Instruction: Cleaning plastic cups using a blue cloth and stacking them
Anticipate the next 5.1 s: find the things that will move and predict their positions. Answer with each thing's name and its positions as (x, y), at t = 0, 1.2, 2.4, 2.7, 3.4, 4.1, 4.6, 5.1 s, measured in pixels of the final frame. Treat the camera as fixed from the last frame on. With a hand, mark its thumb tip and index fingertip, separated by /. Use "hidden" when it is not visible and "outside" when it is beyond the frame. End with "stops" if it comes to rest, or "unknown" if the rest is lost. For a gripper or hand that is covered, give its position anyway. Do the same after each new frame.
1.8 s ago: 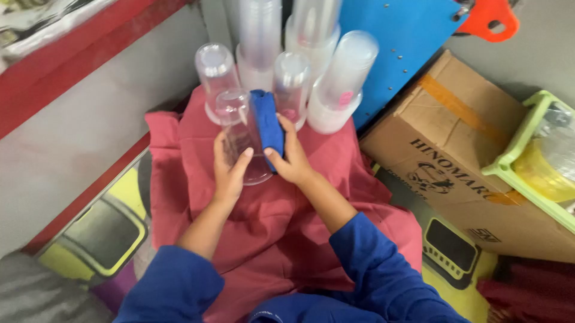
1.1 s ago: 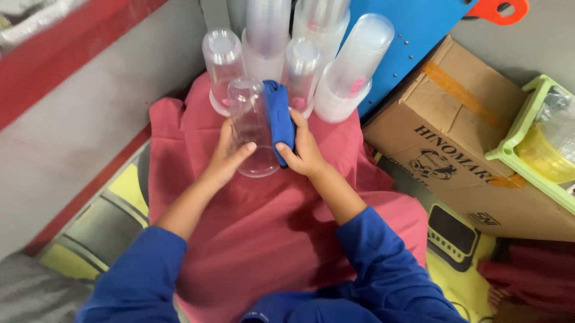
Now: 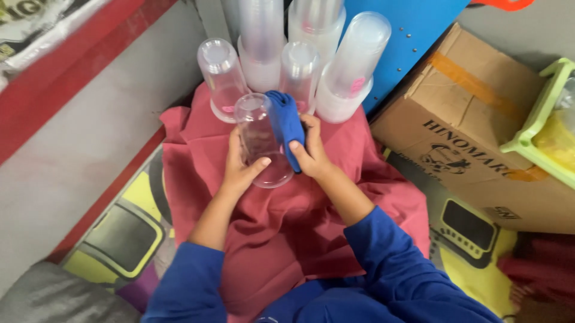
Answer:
blue cloth: (287, 126) (294, 125) (266, 117) (245, 127) (282, 123) (252, 123) (302, 129) (305, 155)
clear plastic cup: (262, 140) (266, 146) (266, 154) (265, 162) (269, 153) (268, 160) (264, 149) (218, 125)
left hand: (269, 158)/(247, 120) (273, 166)/(257, 130) (280, 168)/(256, 133) (290, 168)/(255, 121) (281, 175)/(259, 134) (283, 174)/(261, 133) (275, 169)/(253, 131) (245, 150)/(203, 107)
right hand: (296, 142)/(302, 116) (308, 141)/(315, 104) (268, 145)/(275, 102) (248, 144)/(234, 116) (282, 123)/(278, 93) (257, 138)/(249, 110) (298, 137)/(302, 107) (295, 170)/(292, 149)

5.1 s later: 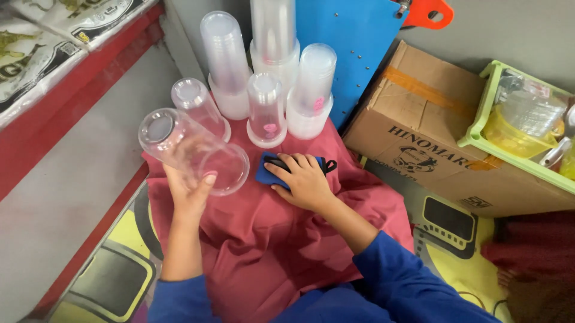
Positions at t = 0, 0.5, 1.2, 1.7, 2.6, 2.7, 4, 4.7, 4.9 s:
clear plastic cup: (193, 151) (235, 77) (259, 79) (264, 110) (263, 110) (264, 110) (256, 116) stops
short stack of clear plastic cups: (202, 113) (202, 113) (202, 113) (202, 113) (202, 113) (202, 113) (202, 113) (201, 128) (202, 131)
left hand: (220, 171)/(178, 137) (253, 109)/(208, 67) (265, 109)/(235, 70) (267, 128)/(245, 95) (279, 143)/(243, 101) (281, 144)/(245, 101) (276, 145)/(243, 117) (226, 145)/(188, 123) (231, 157)/(179, 125)
right hand: (273, 185)/(268, 166) (274, 185)/(268, 165) (275, 184)/(268, 163) (274, 186)/(275, 149) (273, 185)/(272, 150) (273, 185)/(273, 151) (271, 185)/(272, 152) (273, 178)/(267, 158) (272, 182)/(266, 157)

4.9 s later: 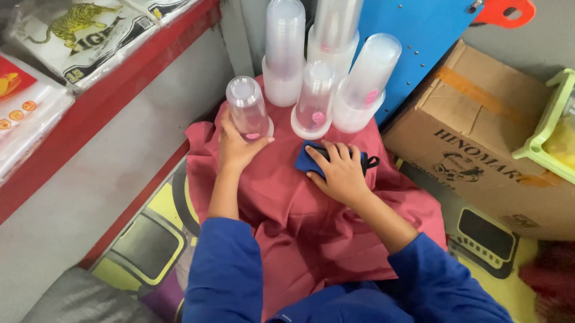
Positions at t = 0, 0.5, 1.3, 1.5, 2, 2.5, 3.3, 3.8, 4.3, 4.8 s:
clear plastic cup: (249, 109) (244, 110) (249, 103) (249, 102) (253, 105) (250, 90) (252, 106) (259, 98) (272, 81) (330, 164)
short stack of clear plastic cups: (251, 115) (244, 118) (249, 111) (248, 111) (254, 112) (248, 102) (250, 116) (252, 113) (253, 108) (250, 102)
left hand: (272, 143)/(227, 108) (267, 138)/(220, 104) (269, 144)/(229, 110) (268, 142)/(228, 110) (267, 138)/(243, 120) (270, 143)/(224, 104) (270, 144)/(235, 112) (270, 141)/(233, 116) (276, 142)/(219, 116) (264, 136)/(234, 119)
right hand: (310, 173)/(307, 148) (243, 112)/(232, 92) (219, 83)/(244, 58) (223, 89)/(243, 59) (239, 115)/(227, 82) (230, 72)/(243, 42) (235, 107)/(241, 73) unknown

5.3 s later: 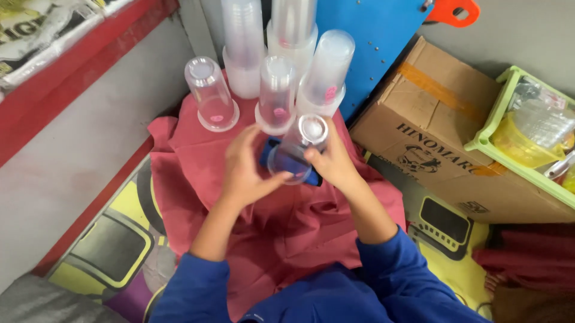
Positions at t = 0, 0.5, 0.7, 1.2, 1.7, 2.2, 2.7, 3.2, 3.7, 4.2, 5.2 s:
blue cloth: (292, 163) (298, 159) (294, 159) (275, 137) (259, 136) (267, 142) (281, 147) (272, 149) (277, 138) (287, 137) (278, 142)
clear plastic cup: (299, 149) (249, 126) (252, 129) (248, 143) (242, 147) (248, 150) (256, 150) (255, 148) (256, 148) (264, 153) (258, 155)
left hand: (292, 178)/(260, 126) (243, 147)/(235, 109) (240, 144)/(236, 114) (247, 151)/(226, 116) (243, 155)/(215, 121) (250, 162)/(224, 123) (257, 166)/(239, 129) (257, 158)/(235, 127) (261, 156)/(239, 127) (266, 163)/(243, 130) (254, 162)/(240, 130)
right hand: (303, 153)/(308, 113) (285, 171)/(285, 151) (288, 166)/(283, 145) (284, 140)/(284, 110) (264, 149)/(267, 112) (262, 167)/(277, 124) (276, 173)/(292, 131) (272, 173)/(281, 143) (273, 153)/(289, 121) (288, 144)/(296, 116) (271, 163)/(288, 132)

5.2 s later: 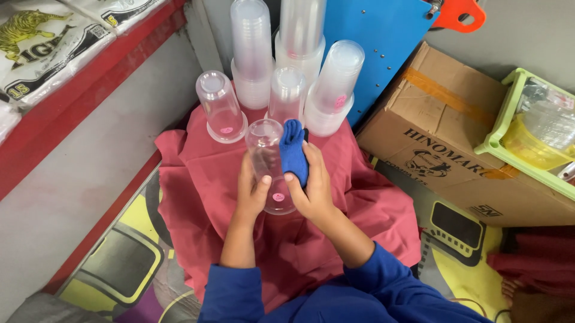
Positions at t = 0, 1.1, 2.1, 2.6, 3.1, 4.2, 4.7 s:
blue cloth: (293, 153) (306, 158) (303, 155) (304, 155) (303, 154) (300, 150) (302, 139)
clear plastic cup: (271, 166) (279, 165) (280, 164) (278, 160) (277, 160) (274, 155) (273, 146)
left hand: (268, 173)/(252, 141) (278, 175)/(263, 143) (273, 175)/(267, 144) (271, 170)/(269, 146) (269, 167)/(269, 145) (270, 161)/(265, 147) (262, 152)/(264, 130)
right hand: (286, 174)/(302, 142) (299, 172)/(314, 142) (301, 154)/(303, 129) (303, 153)/(303, 128) (303, 154)/(304, 128) (295, 148)/(290, 127) (299, 131)/(293, 112)

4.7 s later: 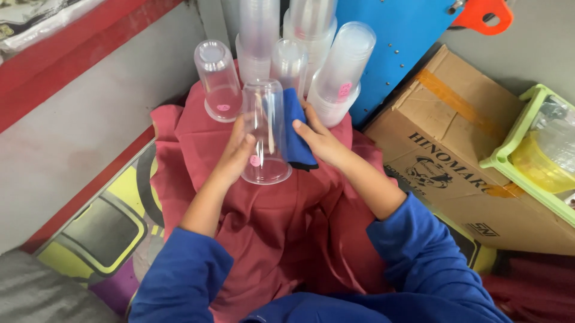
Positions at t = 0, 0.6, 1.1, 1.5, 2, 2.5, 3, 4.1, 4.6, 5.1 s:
blue cloth: (297, 128) (280, 125) (280, 122) (269, 126) (264, 125) (270, 121) (274, 122) (263, 117) (256, 123) (266, 126)
clear plastic cup: (265, 131) (260, 142) (260, 144) (252, 142) (249, 140) (253, 136) (253, 135) (246, 132) (244, 132) (250, 140)
left hand: (251, 136)/(259, 114) (248, 145)/(242, 118) (257, 149)/(243, 121) (247, 145)/(234, 121) (245, 144)/(235, 122) (239, 136)/(230, 115) (236, 135)/(232, 112) (239, 142)/(231, 109) (237, 137)/(232, 113) (243, 145)/(232, 118)
right hand: (295, 119)/(292, 99) (280, 128)/(283, 100) (283, 126)/(284, 101) (269, 144)/(275, 113) (264, 147)/(272, 112) (267, 135)/(277, 100) (273, 125)/(278, 93) (263, 140)/(270, 103) (261, 150)/(263, 111) (274, 130)/(269, 98)

